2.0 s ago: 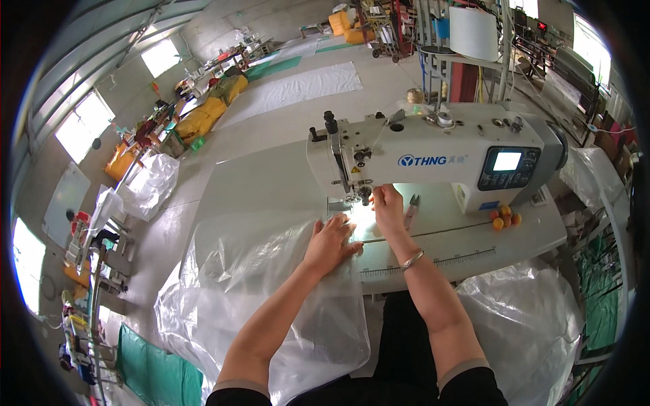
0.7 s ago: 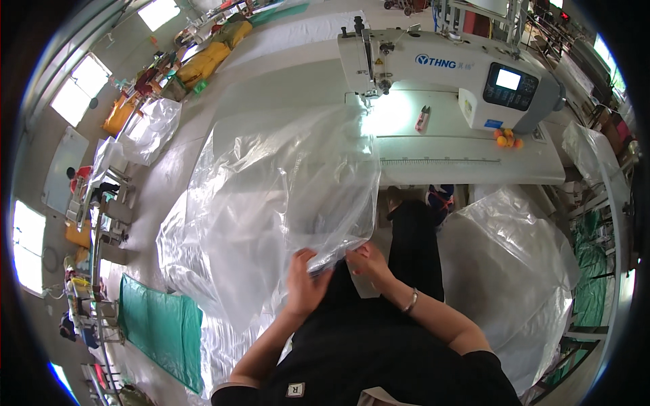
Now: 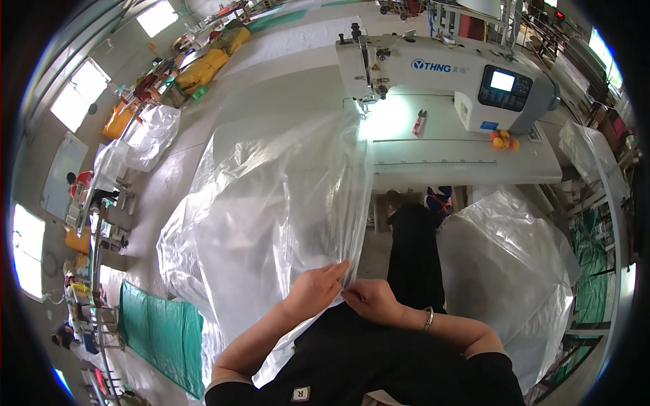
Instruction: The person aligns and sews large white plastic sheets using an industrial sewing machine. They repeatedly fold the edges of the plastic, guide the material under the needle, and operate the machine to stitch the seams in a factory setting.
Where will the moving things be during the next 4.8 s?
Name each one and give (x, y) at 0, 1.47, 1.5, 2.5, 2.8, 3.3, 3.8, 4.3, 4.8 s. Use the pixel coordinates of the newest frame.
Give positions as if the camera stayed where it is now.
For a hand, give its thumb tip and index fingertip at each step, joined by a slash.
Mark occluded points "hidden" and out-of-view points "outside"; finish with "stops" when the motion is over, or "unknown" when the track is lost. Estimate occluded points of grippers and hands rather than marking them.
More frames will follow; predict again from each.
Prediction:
large translucent white plastic sheet: (269, 218) (262, 213) (263, 211) (265, 180) (265, 189) (264, 189) (266, 189) (273, 205) (267, 210)
left hand: (337, 282)/(345, 266) (358, 271)/(361, 256) (355, 275)/(359, 259) (284, 281)/(284, 276) (297, 288)/(282, 263) (250, 264)/(247, 257) (296, 258)/(296, 249) (323, 299)/(325, 291) (326, 310)/(328, 307)
right hand: (346, 296)/(350, 294) (366, 219)/(372, 194) (367, 216)/(373, 191) (367, 146)/(374, 140) (339, 228)/(342, 217) (322, 249)/(333, 248) (315, 250)/(317, 239) (357, 329)/(352, 324) (338, 327)/(335, 321)

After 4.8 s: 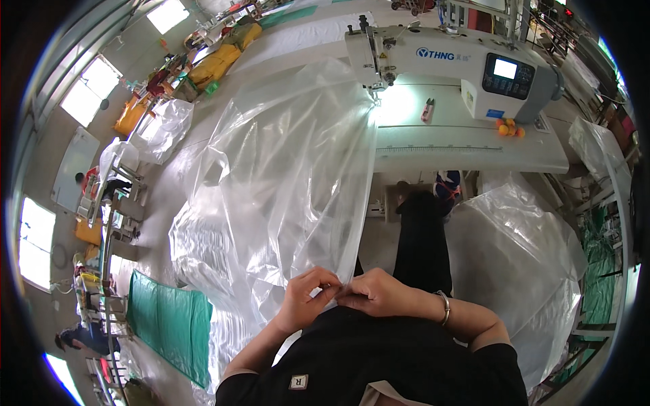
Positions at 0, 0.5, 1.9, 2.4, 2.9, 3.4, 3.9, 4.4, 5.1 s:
large translucent white plastic sheet: (279, 188) (277, 188) (279, 170) (280, 158) (287, 160) (284, 162) (285, 148) (281, 154) (290, 165)
left hand: (334, 288)/(336, 284) (337, 285)/(341, 284) (363, 268)/(360, 263) (365, 216)/(368, 212) (402, 199)/(403, 198) (392, 154)/(391, 143) (376, 140)/(375, 129) (373, 140)/(374, 125) (388, 180)/(389, 153)
right hand: (345, 305)/(342, 299) (332, 319)/(331, 313) (389, 134)/(390, 134) (384, 133)/(386, 133) (388, 133)/(391, 131) (393, 188)/(392, 169) (381, 168)/(380, 159) (368, 185)/(378, 188) (406, 198)/(418, 203)

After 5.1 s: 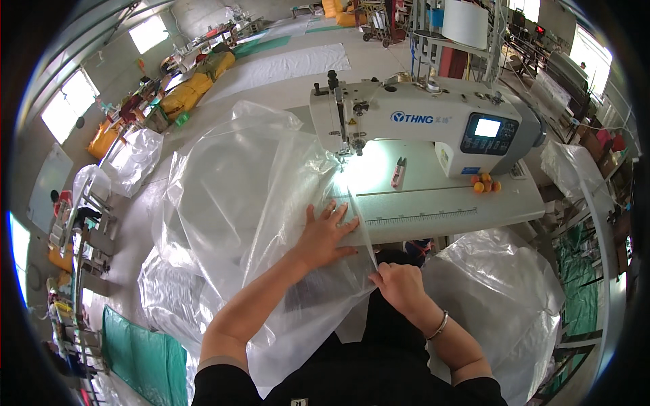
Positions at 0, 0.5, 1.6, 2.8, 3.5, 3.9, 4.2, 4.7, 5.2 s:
large translucent white plastic sheet: (252, 239) (249, 236) (247, 220) (254, 224) (255, 252) (245, 234) (242, 236) (263, 254) (251, 249)
left hand: (354, 250)/(356, 221) (350, 241)/(351, 226) (330, 186)/(335, 181) (264, 176)/(265, 158) (327, 310)/(338, 278) (238, 280)/(237, 275) (282, 271)/(278, 246) (227, 286)/(231, 285) (202, 278)/(201, 271)
right hand: (374, 271)/(387, 274) (364, 228)/(364, 217) (349, 199)/(349, 193) (350, 192)/(344, 183) (369, 194)/(375, 175) (322, 258)/(322, 247) (315, 297)/(311, 296) (415, 284)/(415, 291) (345, 321)/(334, 327)

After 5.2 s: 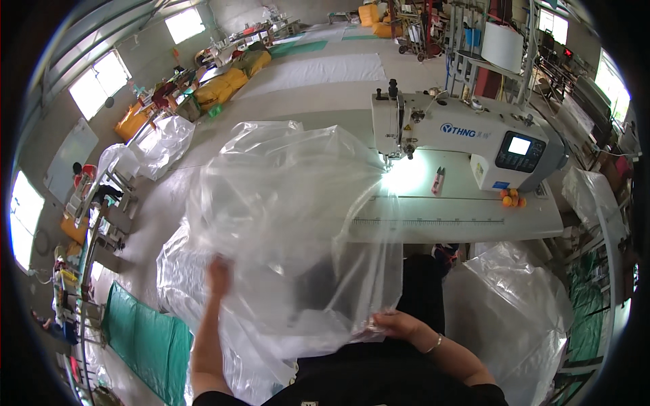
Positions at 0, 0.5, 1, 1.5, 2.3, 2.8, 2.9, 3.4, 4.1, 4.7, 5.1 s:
large translucent white plastic sheet: (289, 239) (279, 221) (285, 211) (281, 218) (290, 227) (302, 238) (302, 235) (291, 230) (289, 230) (293, 235) (295, 236)
left hand: (231, 263)/(231, 256) (206, 244)/(204, 231) (246, 162)/(250, 155) (326, 331)/(331, 319) (362, 303)/(364, 297) (384, 205)/(382, 191) (385, 191)/(384, 182) (383, 184)/(386, 176) (380, 188)/(387, 182) (385, 183)/(389, 176) (390, 185)/(390, 180)
right hand: (376, 316)/(363, 322) (334, 314)/(330, 317) (326, 228)/(316, 209) (317, 304)/(306, 286) (359, 274)/(352, 272) (387, 283)/(383, 288) (389, 285)/(386, 291) (396, 183)/(399, 186) (391, 186)/(392, 185) (395, 207)/(403, 195) (393, 255)/(394, 246)

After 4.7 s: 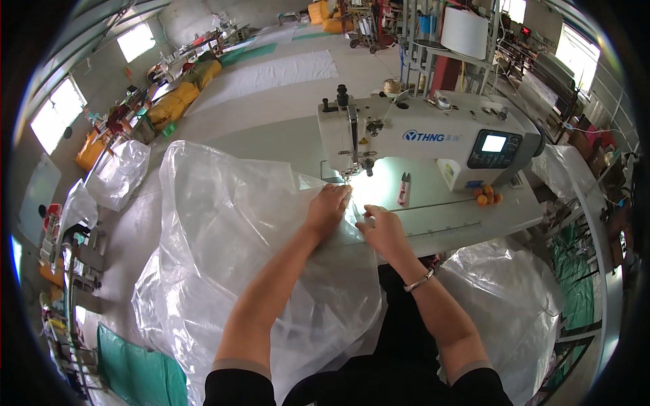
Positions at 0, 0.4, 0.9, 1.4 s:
right hand: (360, 224)/(367, 209) (364, 276)/(365, 265) (373, 284)/(374, 268) (368, 271)/(372, 258)

